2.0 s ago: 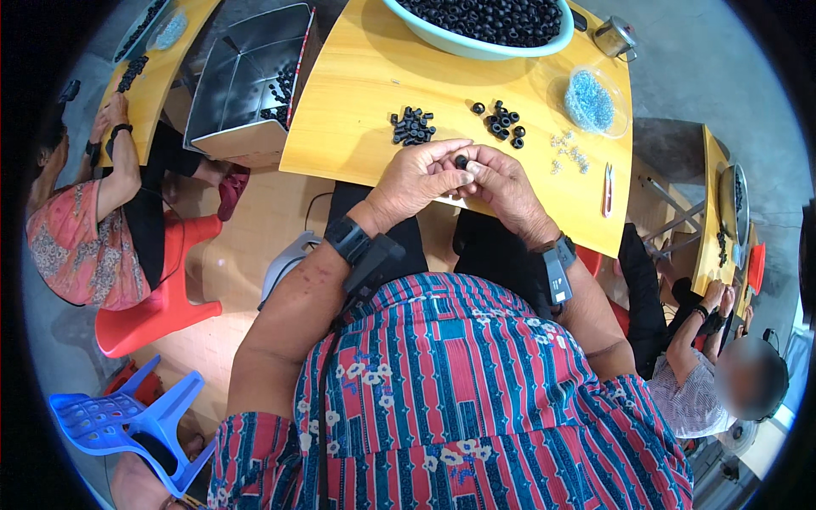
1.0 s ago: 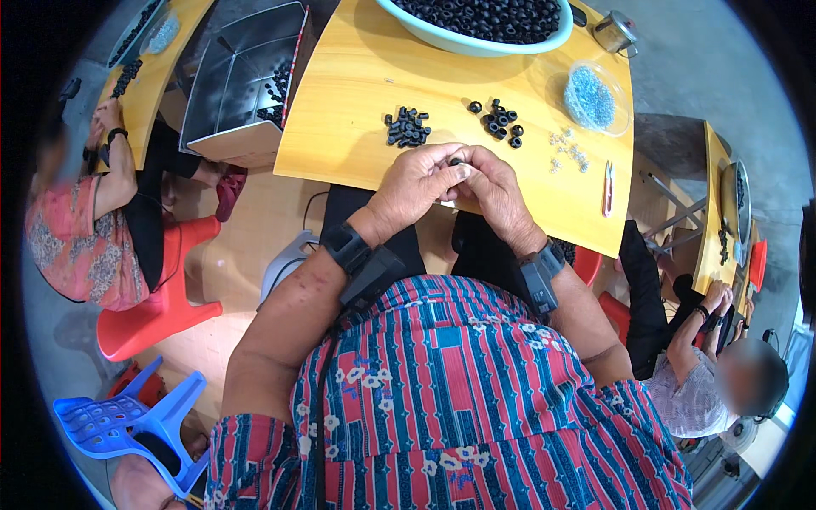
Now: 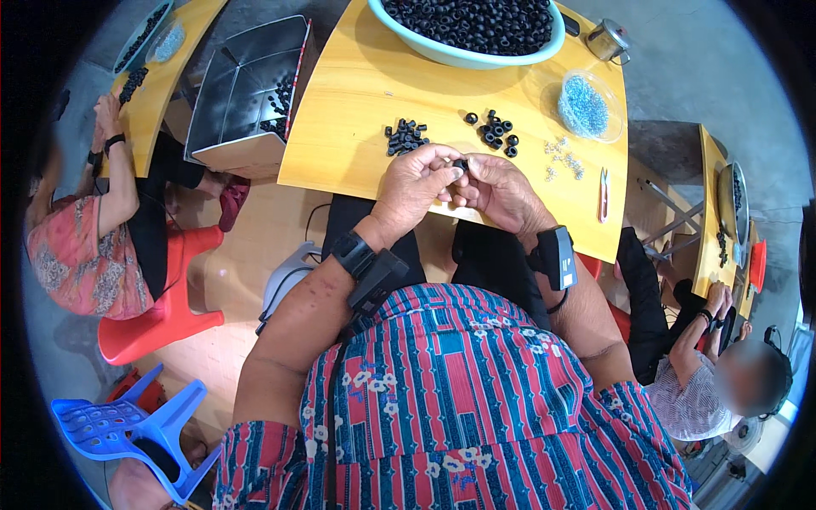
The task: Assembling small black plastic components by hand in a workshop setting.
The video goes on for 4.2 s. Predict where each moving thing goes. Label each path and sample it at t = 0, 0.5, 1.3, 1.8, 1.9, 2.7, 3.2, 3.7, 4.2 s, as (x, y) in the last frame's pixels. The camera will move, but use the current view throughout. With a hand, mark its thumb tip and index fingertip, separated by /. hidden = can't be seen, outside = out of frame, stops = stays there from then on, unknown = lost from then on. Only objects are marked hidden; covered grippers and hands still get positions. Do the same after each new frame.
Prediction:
round black plastic cord stopper: (460, 164) (460, 167) (459, 170) (626, 228) hidden hidden hidden hidden hidden
round black plastic shell: (511, 152) (511, 152) (511, 152) (511, 152) (511, 152) (511, 152) (512, 152) (493, 182) (474, 196)
left hand: (456, 171)/(463, 161) (456, 172)/(461, 162) (464, 177)/(472, 165) (452, 179)/(461, 160) (449, 174)/(459, 157) (453, 192)/(468, 179) (460, 197)/(474, 182) (466, 189)/(479, 182) (460, 195)/(470, 197)
right hand: (473, 157)/(463, 174) (470, 160)/(458, 175) (463, 172)/(449, 175) (627, 235)/(618, 227) (637, 256)/(629, 250) (521, 168)/(529, 157) (502, 159)/(515, 157) (487, 190)/(490, 173) (474, 204)/(474, 185)

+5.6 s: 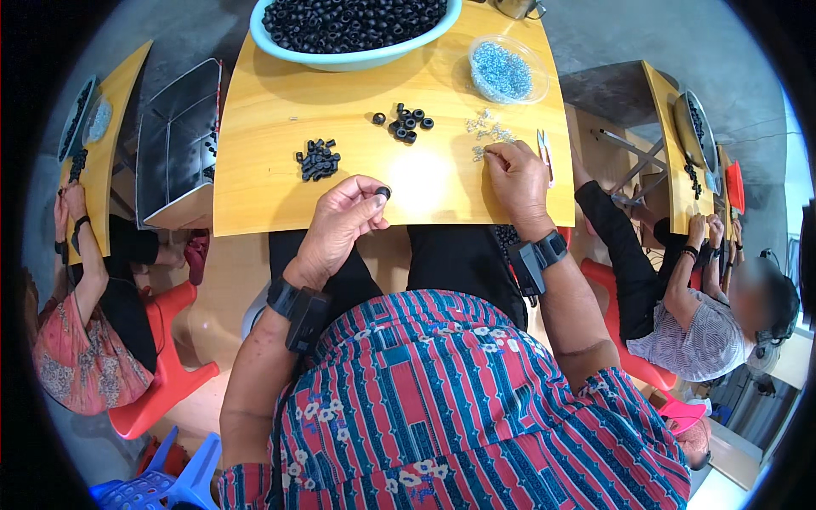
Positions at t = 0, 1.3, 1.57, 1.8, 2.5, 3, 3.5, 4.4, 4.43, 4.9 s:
round black plastic shell: (383, 193) (385, 205) (381, 207) (375, 205) (365, 205) (364, 209) (349, 205) (348, 186) (348, 186) (334, 189)
small metal spring: hidden (394, 201) (392, 200) (388, 201) (377, 202) (377, 204) (362, 199) (359, 182) (358, 182) (344, 185)
left hand: (380, 198)/(386, 193) (381, 202)/(391, 200) (377, 203)/(389, 203) (372, 201)/(387, 200) (360, 200)/(376, 201) (362, 205)/(380, 200) (351, 205)/(365, 200) (346, 187)/(357, 180) (346, 186)/(357, 180) (331, 188)/(343, 185)
right hand: (496, 157)/(493, 161) (407, 202)/(404, 194) (399, 199)/(400, 193) (392, 203)/(395, 201) (389, 205)/(385, 199) (378, 212)/(369, 195) (365, 157)/(358, 143) (388, 172)/(382, 164) (388, 172)/(381, 163) (382, 185)/(371, 169)

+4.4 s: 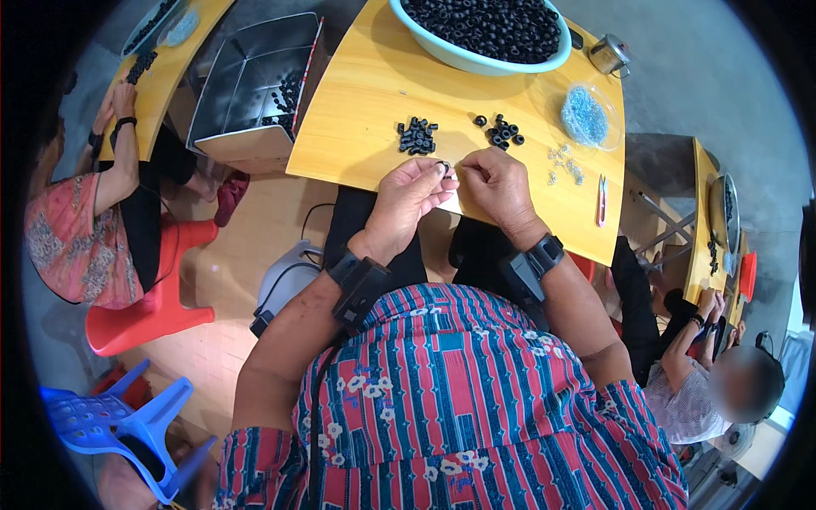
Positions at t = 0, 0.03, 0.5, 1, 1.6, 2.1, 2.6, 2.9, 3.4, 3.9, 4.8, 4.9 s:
round black plastic shell: (444, 167) (443, 166) (429, 165) (432, 170) (448, 192) (445, 203) stops
small metal spring: (447, 168) (447, 168) (433, 166) (435, 170) (452, 194) (450, 203) (453, 204) (453, 204) hidden hidden hidden hidden
small black cylindrical plunger: hidden hidden (447, 171) (455, 168) (469, 187) (460, 199) (460, 201) (460, 201) (457, 202) stops
left hand: (436, 168)/(445, 166) (435, 168)/(445, 166) (422, 165)/(431, 166) (423, 168)/(432, 168) (440, 196)/(451, 189) (441, 207)/(449, 201) (443, 209)/(452, 203) (441, 209)/(449, 203) (441, 212)/(450, 204) (444, 213)/(450, 203) (443, 207)/(451, 203) (440, 206)/(449, 202)
right hand: (472, 169)/(468, 161) (472, 169)/(468, 159) (463, 179)/(458, 161) (457, 173)/(457, 164) (476, 189)/(463, 177) (471, 198)/(460, 192) (471, 199)/(458, 193) (469, 200)/(459, 194) (468, 203)/(460, 195) (463, 206)/(456, 195) stops

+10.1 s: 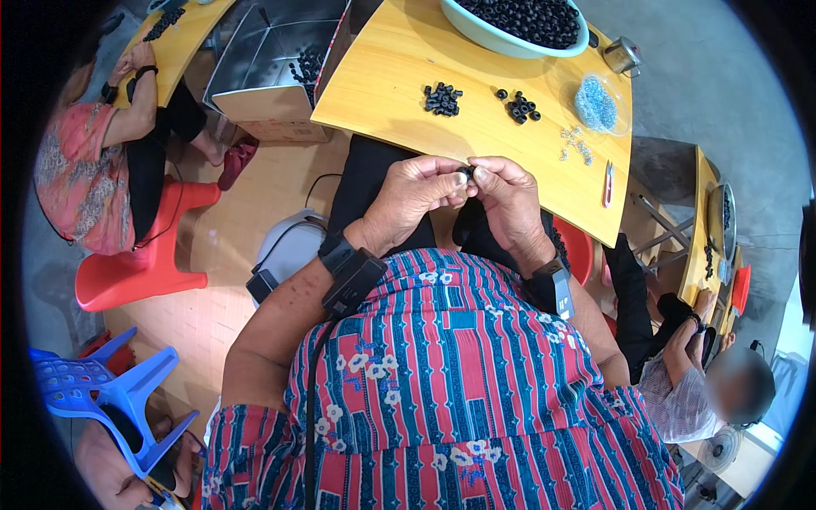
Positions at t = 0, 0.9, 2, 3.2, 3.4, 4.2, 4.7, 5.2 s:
left hand: (460, 178)/(469, 172) (459, 177)/(468, 170) (460, 178)/(467, 166) (460, 188)/(462, 175) (458, 188)/(462, 177) (461, 187)/(468, 175) (461, 188)/(472, 165) (474, 199)/(481, 168)
right hand: (478, 171)/(469, 163) (481, 170)/(469, 161) (485, 171)/(468, 159) (485, 176)/(464, 188) (481, 177)/(462, 190) (478, 178)/(461, 182) (478, 177)/(462, 176) (476, 194)/(469, 173)

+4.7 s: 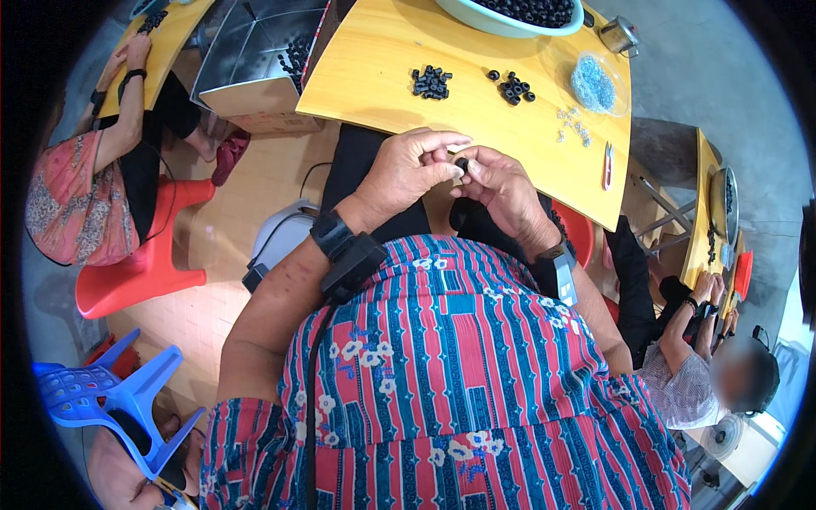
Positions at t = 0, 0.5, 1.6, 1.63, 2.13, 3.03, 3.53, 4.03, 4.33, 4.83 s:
left hand: (453, 173)/(463, 149) (466, 183)/(473, 151) (451, 154)/(464, 147) (451, 154)/(464, 147) (453, 156)/(468, 150) (454, 161)/(462, 157) (461, 169)/(469, 157) (468, 181)/(472, 160) (469, 175)/(473, 155) (462, 174)/(468, 158)
right hand: (470, 160)/(454, 160) (468, 178)/(460, 157) (456, 174)/(453, 150) (456, 174)/(454, 151) (458, 172)/(449, 160) (456, 176)/(446, 162) (460, 176)/(451, 163) (464, 176)/(456, 163) (467, 170)/(458, 160) (485, 156)/(469, 176)

